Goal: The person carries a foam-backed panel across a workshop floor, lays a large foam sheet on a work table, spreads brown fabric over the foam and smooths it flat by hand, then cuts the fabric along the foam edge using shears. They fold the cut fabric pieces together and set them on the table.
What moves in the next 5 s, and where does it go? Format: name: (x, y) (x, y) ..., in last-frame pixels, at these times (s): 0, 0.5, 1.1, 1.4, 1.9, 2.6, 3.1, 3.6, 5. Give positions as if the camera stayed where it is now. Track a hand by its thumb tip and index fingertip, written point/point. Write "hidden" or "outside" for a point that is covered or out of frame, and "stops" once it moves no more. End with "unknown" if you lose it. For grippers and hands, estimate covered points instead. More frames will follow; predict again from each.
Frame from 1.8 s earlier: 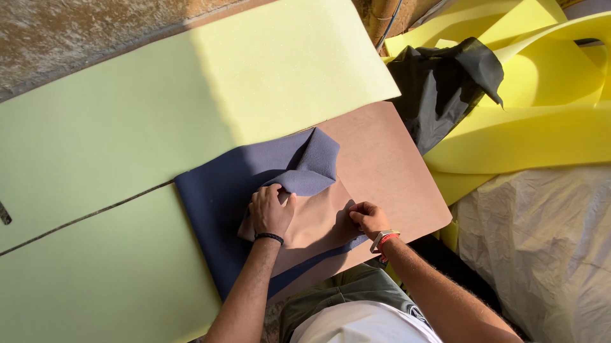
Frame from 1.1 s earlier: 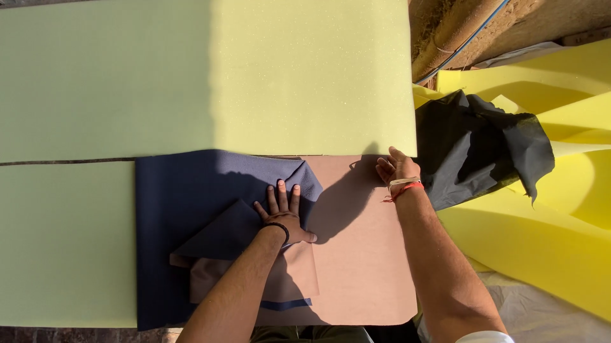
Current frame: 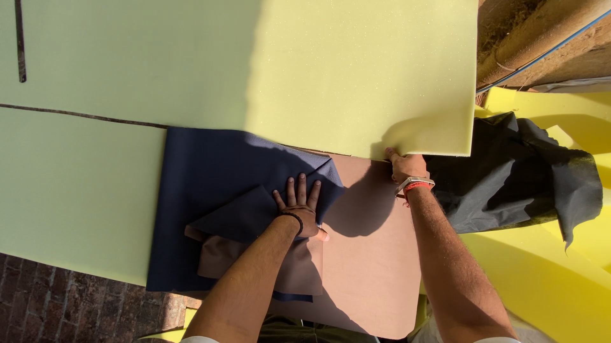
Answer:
navy fabric with tan backing: (248, 212) (248, 210) (249, 208) (249, 209) (249, 209) (227, 210) (231, 208) (256, 210) (202, 207)
large pale yellow foam sheet: (220, 62) (219, 64) (222, 67) (219, 56) (224, 50) (225, 27) stops
left hand: (328, 240)/(316, 182) (329, 241)/(317, 182) (331, 240)/(318, 181) (330, 239)/(318, 179) (327, 237)/(317, 176) (283, 227)/(272, 202) (210, 251)/(208, 233) (162, 274)/(164, 259) (49, 265)/(57, 256)
right hand: (387, 149)/(392, 153) (396, 139)/(394, 142) (375, 144)/(383, 140) (380, 129)/(381, 131) (379, 156)/(377, 154) (285, 240)/(308, 205) (271, 239)/(288, 209) (312, 238)/(341, 213) (113, 229)/(104, 208)

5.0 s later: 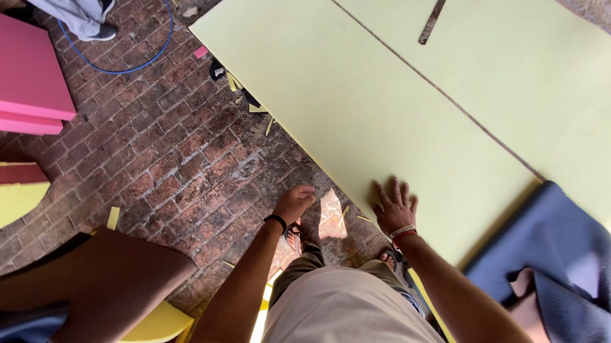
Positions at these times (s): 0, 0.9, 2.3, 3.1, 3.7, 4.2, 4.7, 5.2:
small chalk piece: hidden hidden outside (282, 3) (280, 31) (243, 78) (275, 142) (286, 217)
left hand: (313, 198)/(310, 190) (235, 130)/(236, 126) outside (281, 5)/(284, 1) (277, 32)/(278, 30) (245, 78)/(248, 86) (275, 142)/(279, 146) (286, 215)/(289, 218)
right hand: (371, 204)/(375, 182) (321, 93)/(345, 78) (260, 117)/(287, 108) (258, 111)/(284, 110) (254, 110)/(281, 108) (260, 104)/(269, 107) (291, 175)/(295, 168) (282, 228)/(293, 223)

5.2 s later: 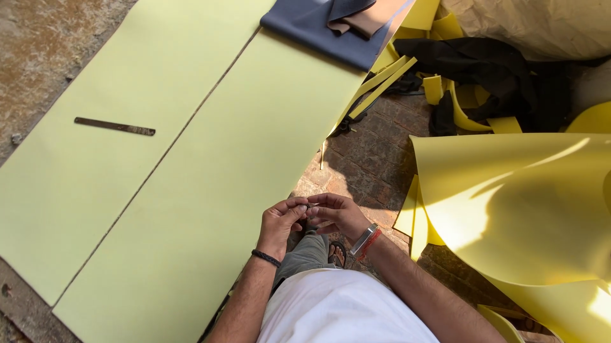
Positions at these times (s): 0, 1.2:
small chalk piece: (306, 207) (386, 87)
left hand: (304, 206)/(306, 202) (384, 80)/(385, 83)
right hand: (317, 207)/(311, 201) (387, 83)/(380, 92)

